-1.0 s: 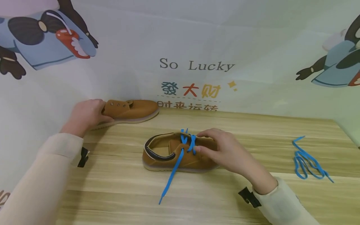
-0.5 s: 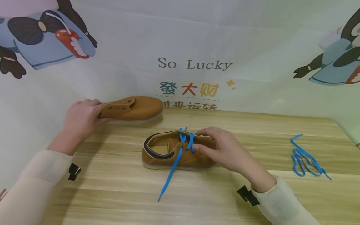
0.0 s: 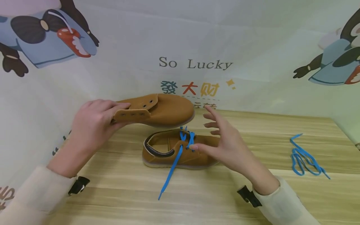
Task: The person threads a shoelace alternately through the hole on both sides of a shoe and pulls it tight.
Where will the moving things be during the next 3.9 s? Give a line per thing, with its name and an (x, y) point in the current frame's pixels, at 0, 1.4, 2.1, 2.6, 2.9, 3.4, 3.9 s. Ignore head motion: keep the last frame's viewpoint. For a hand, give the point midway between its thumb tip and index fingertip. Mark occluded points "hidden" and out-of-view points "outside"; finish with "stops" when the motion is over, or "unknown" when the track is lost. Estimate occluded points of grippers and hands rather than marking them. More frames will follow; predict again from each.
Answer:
brown leather shoe: (145, 112) (203, 204) (222, 191) (198, 188) (187, 183) (182, 166) (186, 167)
brown leather shoe with blue lace: (183, 151) (183, 151) (183, 151) (183, 151) (183, 147) (177, 134) (178, 132)
left hand: (128, 113) (183, 202) (201, 191) (180, 185) (171, 178) (172, 159) (190, 150)
right hand: (193, 125) (215, 190) (228, 182) (210, 180) (204, 177) (200, 163) (201, 162)

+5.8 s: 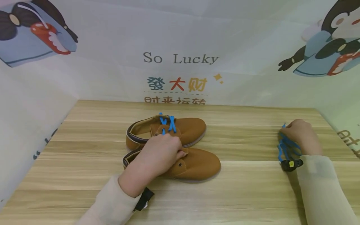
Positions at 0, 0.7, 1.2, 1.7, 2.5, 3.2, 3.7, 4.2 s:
blue shoelace: (287, 149) (285, 148) (286, 146) (274, 143) (250, 174) stops
left hand: (177, 153) (180, 156) (173, 165) (175, 160) (170, 159) (174, 154) (177, 153) (175, 156)

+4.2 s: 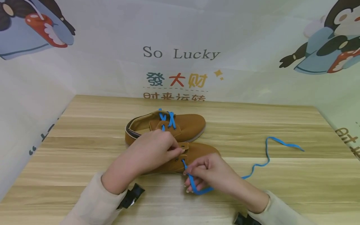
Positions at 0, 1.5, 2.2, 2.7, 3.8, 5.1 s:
blue shoelace: (251, 171) (252, 172) (235, 179) (224, 178) stops
left hand: (175, 153) (181, 148) (183, 151) (182, 142) (178, 144) (177, 145)
right hand: (182, 170) (184, 157) (187, 145) (181, 142) (180, 136) (179, 137)

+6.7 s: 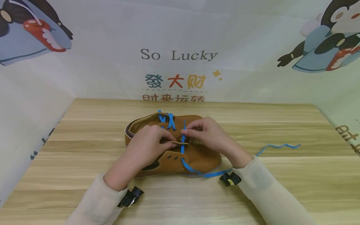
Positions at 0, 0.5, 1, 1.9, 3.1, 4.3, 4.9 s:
blue shoelace: (214, 174) (206, 171) (191, 166) (183, 158) (183, 163) (176, 149) (176, 151)
left hand: (172, 142) (171, 143) (172, 143) (171, 143) (166, 155) stops
right hand: (179, 133) (183, 117) (188, 101) (203, 72) (188, 145) (174, 157) (172, 161)

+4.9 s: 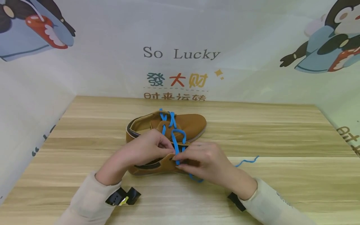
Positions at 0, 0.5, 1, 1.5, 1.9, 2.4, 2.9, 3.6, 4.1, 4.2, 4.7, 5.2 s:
blue shoelace: (177, 150) (183, 153) (185, 156) stops
left hand: (170, 152) (166, 145) (157, 134) (149, 120) (143, 109) (135, 101) (143, 114) (139, 136) (136, 137) (136, 137) (140, 140) (153, 133)
right hand: (173, 159) (183, 154) (183, 156) (184, 157) (182, 158) (183, 157) (194, 151) (241, 159) (244, 166) (243, 167) (236, 166) (225, 170)

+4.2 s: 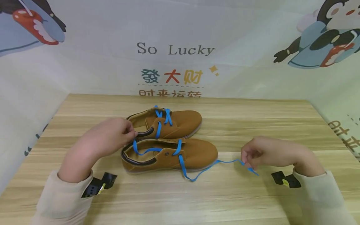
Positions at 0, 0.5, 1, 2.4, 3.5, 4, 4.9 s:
left hand: (131, 135) (135, 137) (148, 130) (169, 138) (166, 136) (164, 136) (168, 143)
right hand: (238, 162) (231, 161) (220, 166) (177, 118) (169, 126) (170, 134) (171, 135)

